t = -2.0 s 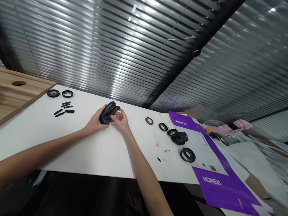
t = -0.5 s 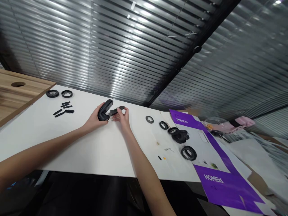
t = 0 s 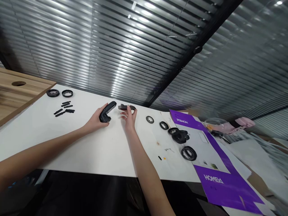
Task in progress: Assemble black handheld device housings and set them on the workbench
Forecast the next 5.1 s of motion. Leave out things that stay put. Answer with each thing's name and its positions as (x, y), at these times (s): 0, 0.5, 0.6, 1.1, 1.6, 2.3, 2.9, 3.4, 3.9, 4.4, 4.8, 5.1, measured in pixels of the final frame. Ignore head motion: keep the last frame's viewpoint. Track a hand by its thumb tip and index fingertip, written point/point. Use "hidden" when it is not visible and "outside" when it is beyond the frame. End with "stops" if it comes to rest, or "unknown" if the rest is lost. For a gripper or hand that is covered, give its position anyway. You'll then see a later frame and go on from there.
black handheld device housing: (107, 112) (108, 113) (108, 113) (108, 113) (108, 113) (107, 112) (108, 112) (107, 112) (107, 112) (107, 112) (110, 116) (108, 118)
long black handle cover: (126, 107) (128, 108) (127, 109) (126, 109) (125, 109) (117, 112) (118, 112) (120, 111) (120, 111) (120, 111) (128, 109) (128, 112)
left hand: (107, 122)/(108, 103) (109, 123)/(111, 105) (109, 123)/(111, 105) (109, 123)/(110, 105) (109, 123)/(110, 106) (110, 121)/(108, 105) (110, 121)/(108, 105) (109, 121)/(108, 105) (110, 121)/(108, 105) (110, 121)/(108, 105) (112, 121)/(111, 110) (107, 111)/(111, 120)
right hand: (127, 104)/(130, 107) (127, 105)/(131, 105) (127, 106)/(130, 105) (125, 106)/(128, 106) (123, 106)/(127, 108) (112, 109)/(119, 111) (112, 110)/(117, 112) (114, 108)/(120, 111) (115, 107)/(121, 111) (117, 107)/(122, 111) (128, 105)/(131, 108) (125, 107)/(129, 106)

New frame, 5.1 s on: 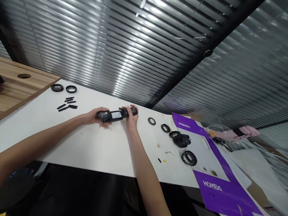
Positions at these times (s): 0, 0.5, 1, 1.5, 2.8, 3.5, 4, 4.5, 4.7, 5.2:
black handheld device housing: (110, 116) (108, 116) (108, 116) (108, 115) (109, 115) (110, 122) (109, 124) (112, 118) (110, 114) (116, 124)
long black handle cover: (130, 112) (117, 114) (117, 115) (117, 115) (118, 116) (119, 122) (117, 123) hidden hidden hidden
left hand: (110, 110)/(113, 119) (109, 108)/(111, 119) (109, 108)/(111, 119) (107, 102)/(109, 118) (108, 103)/(111, 118) (113, 113)/(111, 127) (114, 115)/(110, 128) (114, 118)/(111, 111) (112, 120)/(110, 107) (108, 127)/(122, 123)
right hand: (128, 106)/(131, 106) (118, 108)/(116, 108) (122, 108)/(118, 110) (122, 107)/(117, 110) (127, 105)/(120, 110) (122, 106)/(114, 116) (120, 109)/(115, 119) unknown

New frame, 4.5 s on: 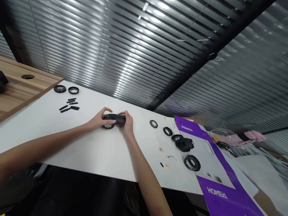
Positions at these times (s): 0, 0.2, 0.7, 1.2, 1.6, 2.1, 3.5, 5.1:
black handheld device housing: (113, 119) (112, 116) (118, 126) (117, 125) (115, 119) (114, 117) (115, 115) (102, 109)
left hand: (116, 120)/(112, 113) (114, 122)/(112, 108) (109, 128)/(123, 125) (109, 127)/(121, 122) (110, 127)/(117, 112) (109, 125)/(115, 112) (107, 119)/(112, 109) (101, 116)/(99, 103)

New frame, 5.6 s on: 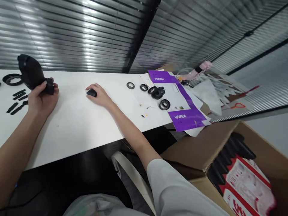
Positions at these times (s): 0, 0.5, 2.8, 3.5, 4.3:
black handheld device housing: (59, 83) (41, 73) (54, 71) (54, 73) (63, 78)
small black strip: hidden hidden hidden (43, 65) (36, 58)

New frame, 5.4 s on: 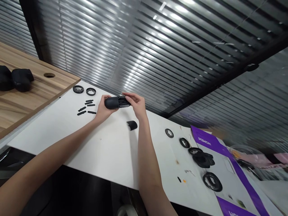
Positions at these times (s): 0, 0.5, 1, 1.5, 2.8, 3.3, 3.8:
black handheld device housing: (117, 103) (117, 102) (115, 100) (120, 106) (119, 112) stops
small curved black battery cover: (132, 125) (132, 125) (132, 125) (138, 113) (128, 115) (129, 120) (128, 118)
left hand: (118, 108)/(111, 99) (118, 109)/(110, 99) (118, 106)/(108, 99) (120, 113)/(114, 103) (117, 117)/(116, 107) (115, 119)/(120, 110) (114, 117)/(119, 109)
right hand: (126, 96)/(124, 94) (124, 96)/(122, 96) (128, 130)/(129, 118) (133, 113)/(135, 110) (125, 112)/(124, 106) (127, 116)/(124, 112) (126, 114)/(124, 111)

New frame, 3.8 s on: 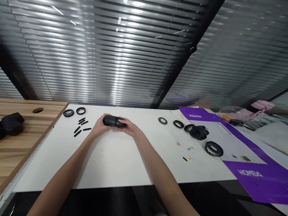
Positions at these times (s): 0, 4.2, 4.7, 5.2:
left hand: (110, 126)/(111, 117) (114, 117)/(110, 120) (93, 188)/(85, 198) outside
right hand: (118, 120)/(116, 118) (235, 157)/(215, 151) unknown

